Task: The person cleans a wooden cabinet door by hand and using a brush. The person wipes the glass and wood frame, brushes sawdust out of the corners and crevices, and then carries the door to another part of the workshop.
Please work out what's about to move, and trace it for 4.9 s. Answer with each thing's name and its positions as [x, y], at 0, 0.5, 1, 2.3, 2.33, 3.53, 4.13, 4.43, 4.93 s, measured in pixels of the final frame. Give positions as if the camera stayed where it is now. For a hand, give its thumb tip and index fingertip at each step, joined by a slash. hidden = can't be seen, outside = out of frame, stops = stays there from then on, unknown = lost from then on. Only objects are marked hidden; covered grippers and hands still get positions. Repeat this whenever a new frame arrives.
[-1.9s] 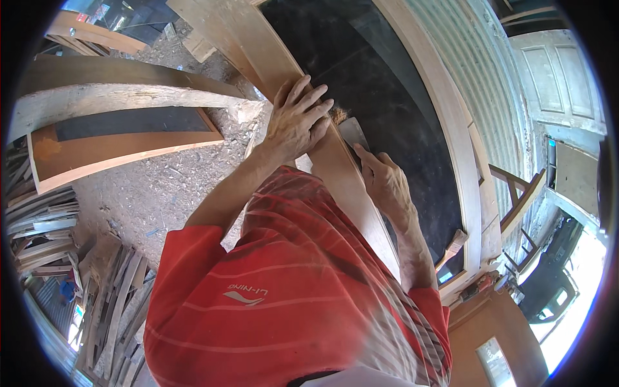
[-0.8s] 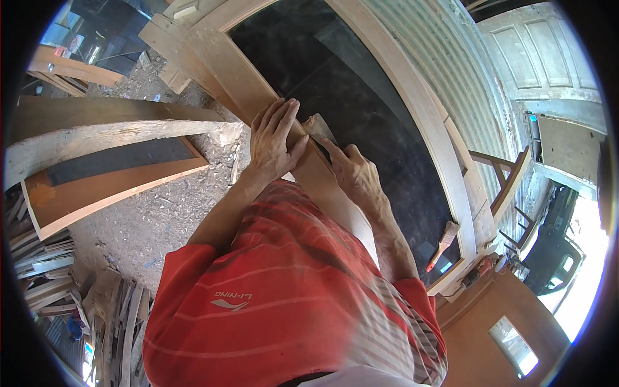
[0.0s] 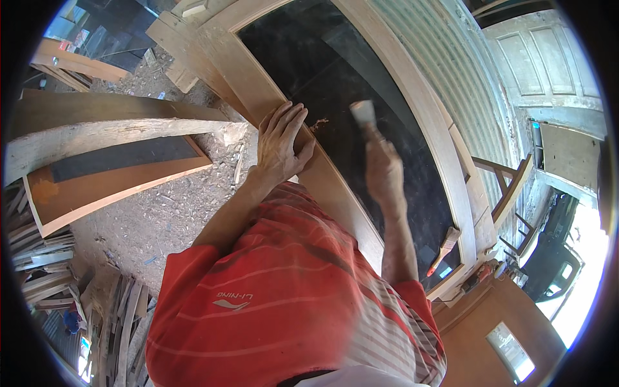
metal putty knife with wooden handle: [367, 124] [361, 153] [351, 137] [330, 122] [330, 122] [333, 125] [359, 139] [358, 162] [341, 141]
left hand: [310, 141]/[304, 110] [309, 141]/[305, 112] [306, 139]/[306, 114] [307, 139]/[307, 119] [307, 139]/[307, 119] [305, 140]/[306, 121] [311, 142]/[309, 117] [319, 142]/[316, 108] [323, 145]/[327, 111]
right hand: [375, 146]/[374, 125] [376, 170]/[372, 154] [364, 151]/[365, 138] [334, 118]/[345, 110] [332, 118]/[343, 110] [341, 117]/[355, 111] [383, 156]/[380, 154] [368, 178]/[369, 167] [348, 158]/[351, 144]

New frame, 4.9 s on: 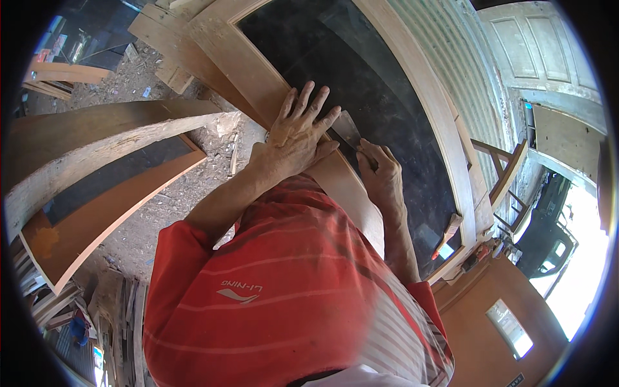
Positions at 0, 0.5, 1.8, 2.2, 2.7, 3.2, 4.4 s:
metal putty knife with wooden handle: [353, 138] [355, 125] [453, 255] [470, 252] stops
paintbrush with red-tipped handle: [449, 232] [449, 232] [449, 232] [449, 232] [448, 232] [455, 257] [375, 188]
left hand: [335, 143]/[339, 108] [333, 143]/[337, 93] [314, 112]/[306, 78] [294, 88]/[273, 58] [292, 88]/[274, 60] [304, 103]/[295, 77] [330, 137]/[338, 121]
right hand: [362, 155]/[364, 141] [361, 146]/[363, 134] [447, 261]/[448, 259] [467, 257]/[468, 255] [437, 237]/[448, 232] [448, 260]/[449, 256] [372, 214]/[377, 199]

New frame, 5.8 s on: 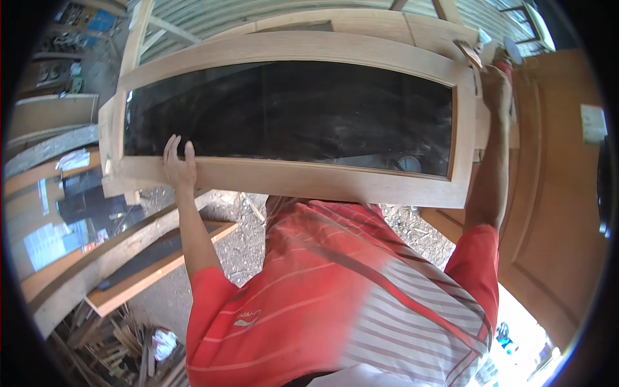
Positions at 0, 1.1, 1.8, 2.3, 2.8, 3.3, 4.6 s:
wooden cabinet door with dark glass panel: [282, 109] [282, 109] [286, 95] [284, 107] stops
metal putty knife with wooden handle: [482, 83] [482, 83] [482, 83] [482, 83] hidden hidden [242, 62]
left hand: [188, 143]/[178, 137] [260, 107]/[235, 79] [203, 165]/[181, 149] [196, 155]/[176, 147] [184, 154]/[163, 153] [181, 158]/[169, 152] [196, 158]/[185, 150]
right hand: [481, 71]/[485, 63] [391, 181]/[419, 166] [314, 162]/[332, 142] [422, 129]/[434, 121] [495, 77]/[502, 75] [483, 92]/[490, 87] [265, 70]/[264, 64]

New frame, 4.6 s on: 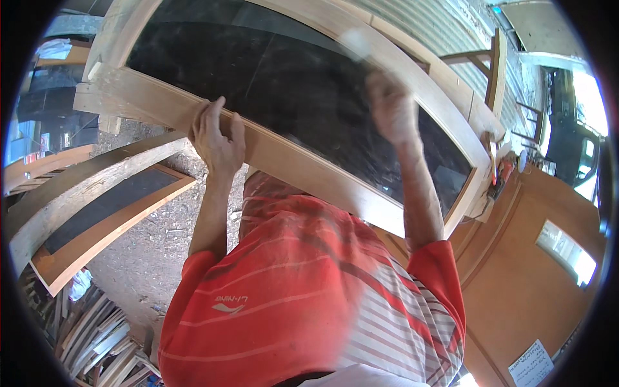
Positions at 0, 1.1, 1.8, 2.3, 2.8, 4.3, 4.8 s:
wooden cabinet door with dark glass panel: [309, 85] [309, 85] [309, 85] [302, 100] [314, 85] [318, 101] [319, 105]
metal putty knife with wooden handle: [364, 54] [390, 29] [495, 186] [486, 179] [486, 184] [486, 184] hidden
left hand: [235, 114]/[225, 98] [228, 111]/[225, 101] [195, 103]/[165, 92] [202, 134]/[209, 125] [205, 125]/[211, 115] [201, 162]/[208, 148] [201, 167]/[205, 152]
right hand: [378, 79]/[376, 69] [395, 48]/[403, 41] [485, 190]/[488, 185] [489, 184]/[491, 186] [459, 210]/[454, 205] [453, 226]/[443, 226] [453, 228]/[463, 224]

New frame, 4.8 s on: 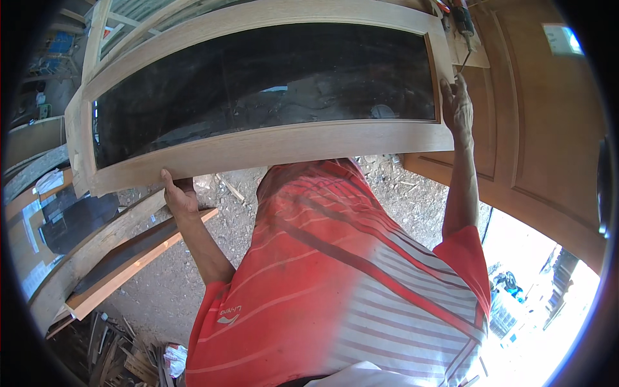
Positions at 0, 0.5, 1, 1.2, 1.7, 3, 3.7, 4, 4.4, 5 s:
wooden cabinet door with dark glass panel: [263, 77] [245, 72] [244, 83] [242, 89] [248, 91] [282, 38] [300, 299] [322, 345] [317, 344] [242, 356]
left hand: [161, 170]/[167, 162] [165, 169]/[176, 159] [173, 165]/[187, 156] [174, 175]/[187, 163] [180, 174]/[189, 164] [200, 267]/[202, 227] outside/[260, 381] outside outside outside
right hand: [444, 82]/[456, 73] [426, 83]/[435, 75] [334, 5]/outside outside [247, 11]/[273, 3] [514, 162]/[504, 101] [317, 354]/[308, 348] outside outside outside

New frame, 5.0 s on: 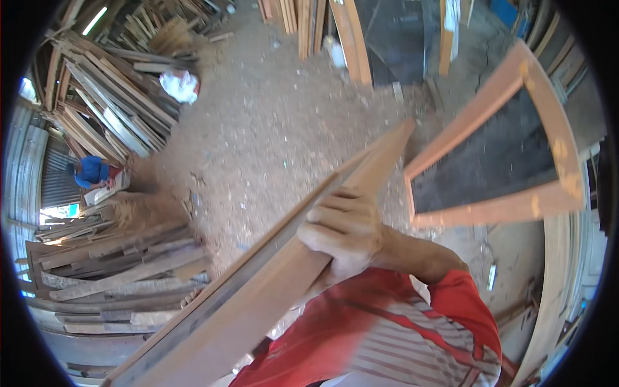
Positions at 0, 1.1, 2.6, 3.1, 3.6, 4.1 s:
wooden cabinet door with dark glass panel: [266, 261] [390, 2] outside outside outside outside
left hand: [182, 308]/[176, 288] outside outside outside outside outside
right hand: [292, 295]/[309, 236] outside outside outside outside outside

